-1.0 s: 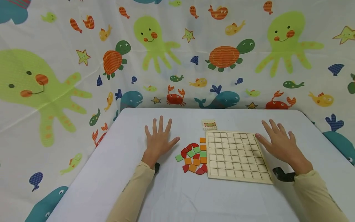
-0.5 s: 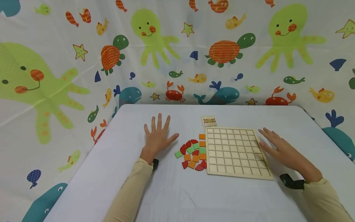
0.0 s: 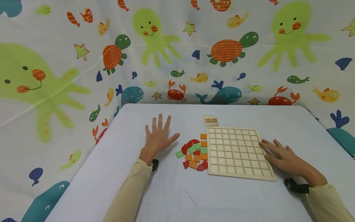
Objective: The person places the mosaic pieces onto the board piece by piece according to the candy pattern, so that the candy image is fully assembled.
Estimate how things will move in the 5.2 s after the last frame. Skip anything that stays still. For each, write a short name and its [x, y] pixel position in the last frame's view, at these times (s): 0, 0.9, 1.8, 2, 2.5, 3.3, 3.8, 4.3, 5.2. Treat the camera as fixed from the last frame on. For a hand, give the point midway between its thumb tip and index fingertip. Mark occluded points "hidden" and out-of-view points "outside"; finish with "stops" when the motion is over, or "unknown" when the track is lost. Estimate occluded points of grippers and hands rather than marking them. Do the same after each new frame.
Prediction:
red quarter-circle tile: [195, 141] [195, 141] [196, 142] [195, 141] [202, 134] [236, 132] [252, 137] [257, 142] [260, 143]

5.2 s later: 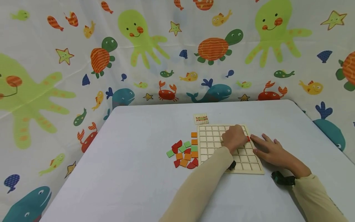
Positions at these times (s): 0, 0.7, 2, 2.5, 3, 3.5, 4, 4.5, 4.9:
orange square tile: [194, 134] [194, 134] [194, 134] [193, 133] [193, 129] [200, 128] [212, 131] [224, 134] [231, 137]
left hand: [241, 140] [236, 128] [193, 134] [191, 135] [190, 129] [197, 128] [209, 130] [220, 133] [227, 136]

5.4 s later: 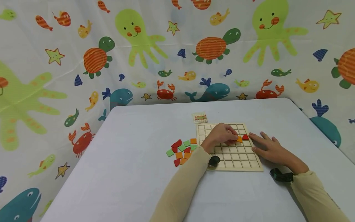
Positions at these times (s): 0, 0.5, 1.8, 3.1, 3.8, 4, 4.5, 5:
orange square tile: [239, 139] [245, 142] stops
red quarter-circle tile: [179, 142] [179, 142] [179, 142] [179, 142] [178, 140] [178, 136] [185, 132] [196, 130]
left hand: [235, 138] [241, 139] [234, 131] [177, 142] [177, 141] [178, 139] [182, 131] [193, 129]

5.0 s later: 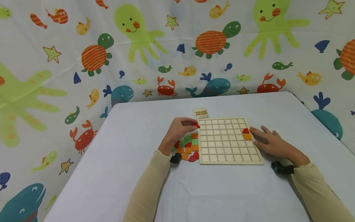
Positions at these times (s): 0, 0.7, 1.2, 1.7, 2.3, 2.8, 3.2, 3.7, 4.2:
red quarter-circle tile: [197, 126] [231, 129] [245, 141] [249, 142] [250, 143] [251, 143] [248, 142] stops
left hand: [194, 125] [228, 129] [242, 139] [245, 142] [245, 142] [246, 138] [213, 117] [182, 115] [174, 127]

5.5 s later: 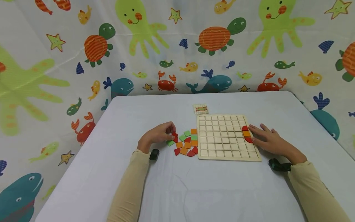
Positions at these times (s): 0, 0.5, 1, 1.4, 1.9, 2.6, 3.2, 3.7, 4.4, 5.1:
red quarter-circle tile: [175, 134] [178, 130] [186, 124] [195, 120] [210, 118] [230, 123] [236, 127] [238, 126] [237, 126] [235, 127]
left hand: [172, 135] [176, 130] [183, 124] [191, 120] [206, 118] [225, 123] [231, 125] [235, 125] [234, 125] [232, 127]

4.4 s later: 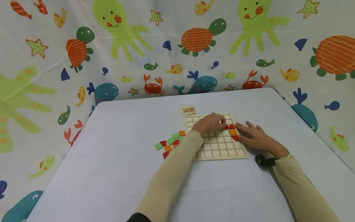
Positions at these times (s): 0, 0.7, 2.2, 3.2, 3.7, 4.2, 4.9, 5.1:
left hand: [224, 127] [222, 129] [189, 111] [173, 131] [174, 137] [174, 135] [172, 130] [173, 129]

